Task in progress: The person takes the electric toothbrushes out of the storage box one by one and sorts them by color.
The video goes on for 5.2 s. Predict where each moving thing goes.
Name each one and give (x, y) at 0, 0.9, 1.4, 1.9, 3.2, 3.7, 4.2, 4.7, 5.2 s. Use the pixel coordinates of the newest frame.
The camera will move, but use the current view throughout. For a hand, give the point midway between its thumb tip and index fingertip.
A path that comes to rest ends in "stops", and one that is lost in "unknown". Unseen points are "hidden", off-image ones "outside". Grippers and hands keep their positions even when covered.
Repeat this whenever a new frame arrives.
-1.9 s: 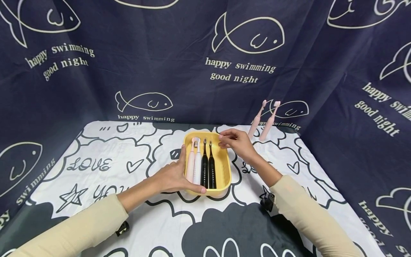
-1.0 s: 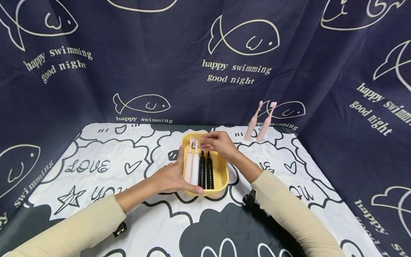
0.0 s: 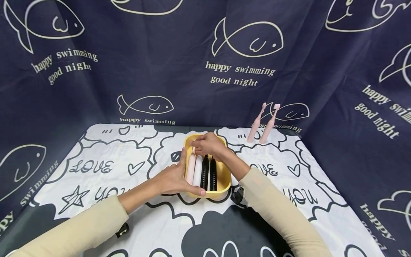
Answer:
pink electric toothbrush: (192, 163) (192, 163) (193, 160) (195, 160) (208, 155) (213, 153) (220, 152) (226, 149) (232, 144)
right hand: (195, 143) (193, 149) (195, 147) (196, 151) (211, 145) (217, 142) (223, 141) (230, 139) (236, 133)

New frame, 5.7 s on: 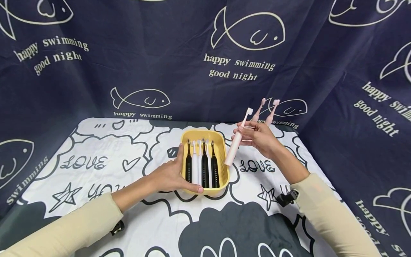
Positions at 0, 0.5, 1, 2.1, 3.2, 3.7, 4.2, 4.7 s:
pink electric toothbrush: (238, 138) (245, 136) (251, 134) (266, 130) (280, 126) (283, 125) stops
right hand: (241, 127) (248, 126) (255, 126) (271, 122) (284, 119) (286, 118) (284, 115) (286, 121)

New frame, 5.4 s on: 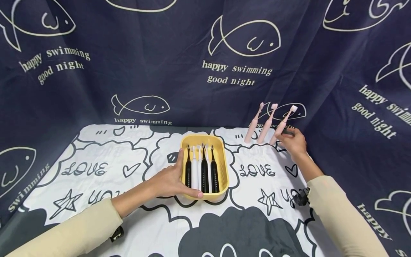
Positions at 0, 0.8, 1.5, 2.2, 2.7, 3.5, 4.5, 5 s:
right hand: (287, 131) (280, 142) (261, 143) (244, 145) (234, 146) (222, 147) (215, 159) (216, 160)

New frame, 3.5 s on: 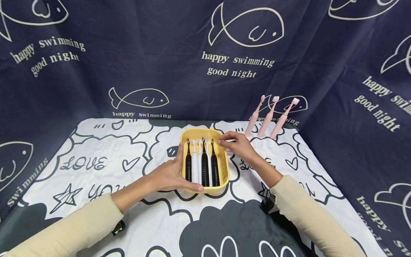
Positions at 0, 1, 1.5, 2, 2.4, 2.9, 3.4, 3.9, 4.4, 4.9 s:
black electric toothbrush: (215, 163) (215, 163) (214, 163) (213, 161) (216, 159) (221, 151) (223, 145) (224, 140) (225, 136) (233, 128)
right hand: (222, 141) (215, 153) (216, 154) (214, 150) (218, 145) (227, 135) (233, 129) (233, 126) (231, 125) (241, 118)

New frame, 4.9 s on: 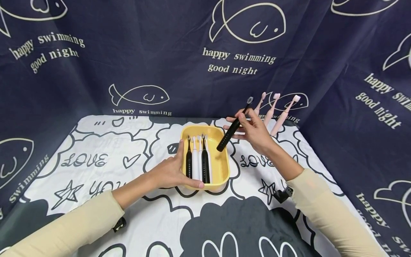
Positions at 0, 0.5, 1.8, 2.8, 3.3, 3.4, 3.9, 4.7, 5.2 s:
black electric toothbrush: (234, 126) (245, 121) (268, 120) (283, 124) (287, 127) stops
right hand: (242, 115) (255, 109) (277, 111) (290, 116) (295, 119) (295, 119) (292, 120) (291, 124) (289, 131)

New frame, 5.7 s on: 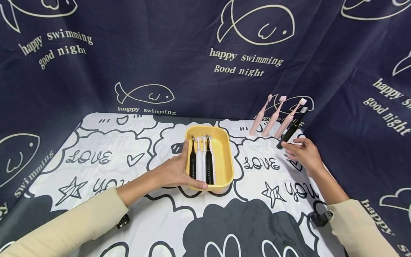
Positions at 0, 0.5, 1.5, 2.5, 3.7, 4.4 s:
right hand: (293, 141) (286, 147) (268, 145) (236, 141) (216, 144) (212, 152)

